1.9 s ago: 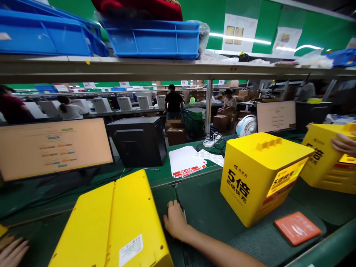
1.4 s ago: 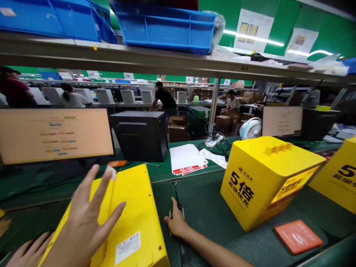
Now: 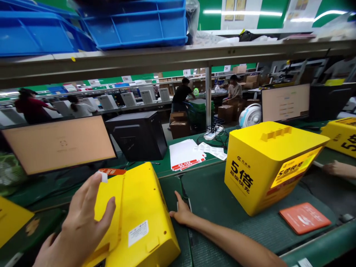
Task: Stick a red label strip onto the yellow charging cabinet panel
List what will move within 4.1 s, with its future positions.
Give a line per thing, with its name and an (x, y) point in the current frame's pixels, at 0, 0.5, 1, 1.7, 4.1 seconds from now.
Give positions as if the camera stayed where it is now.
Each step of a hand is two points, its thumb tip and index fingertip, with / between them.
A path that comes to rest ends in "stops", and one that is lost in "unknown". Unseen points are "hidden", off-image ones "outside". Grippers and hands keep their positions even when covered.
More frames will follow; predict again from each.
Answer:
yellow charging cabinet: (131, 219) (180, 202) (232, 185) (218, 173) (234, 202)
red label strip: (112, 172) (121, 164) (185, 135) (183, 135) (154, 158)
green conveyor pallet: (171, 211) (208, 211) (278, 210) (223, 222) (223, 222)
black power cable: hidden hidden hidden (268, 146) (223, 183)
left hand: (115, 196)/(97, 175) (131, 183)/(110, 163) (198, 153)/(185, 139) (196, 151)/(186, 137) (185, 167)/(152, 159)

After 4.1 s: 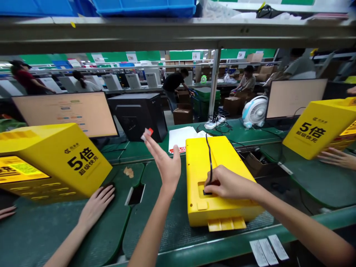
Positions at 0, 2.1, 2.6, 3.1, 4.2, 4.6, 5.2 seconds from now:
yellow charging cabinet: (218, 182) (200, 173) (210, 186) stops
red label strip: (148, 133) (156, 146) (176, 131) (199, 178) (208, 151) (202, 152) (199, 165)
left hand: (177, 146)/(146, 134) (164, 148)/(144, 147) (174, 152)/(155, 133) (193, 163)/(194, 144) (178, 163)/(172, 164) (170, 161)/(168, 163) (178, 166)/(169, 162)
right hand: (205, 191)/(208, 195) (214, 155)/(211, 166) (207, 134)/(202, 134) (198, 139)/(195, 134) (237, 137)/(239, 131) (233, 144)/(234, 143) (215, 158)/(223, 160)

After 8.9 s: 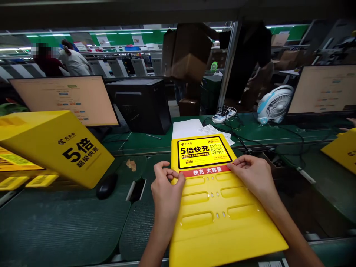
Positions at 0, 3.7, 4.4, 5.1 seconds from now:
white backing sheet with red labels: hidden (187, 136) (189, 134) (159, 178)
left hand: (179, 173)/(169, 165) (213, 232)/(221, 227) (193, 211)/(201, 207) (163, 185)/(165, 164)
right hand: (229, 164)/(233, 167) (192, 153)/(194, 151) (194, 144)/(197, 144) (171, 178)/(161, 182)

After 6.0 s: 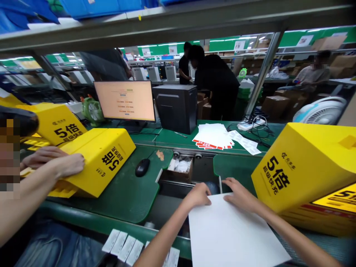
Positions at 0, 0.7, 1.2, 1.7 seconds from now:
white backing sheet with red labels: (231, 231) (219, 155) (217, 144) (244, 175)
left hand: (207, 206)/(209, 200) (235, 189)/(232, 151) (232, 169)/(240, 150) (246, 171)/(244, 151)
right hand: (226, 198)/(220, 184) (238, 145)/(237, 130) (245, 140)/(238, 133) (245, 161)/(242, 149)

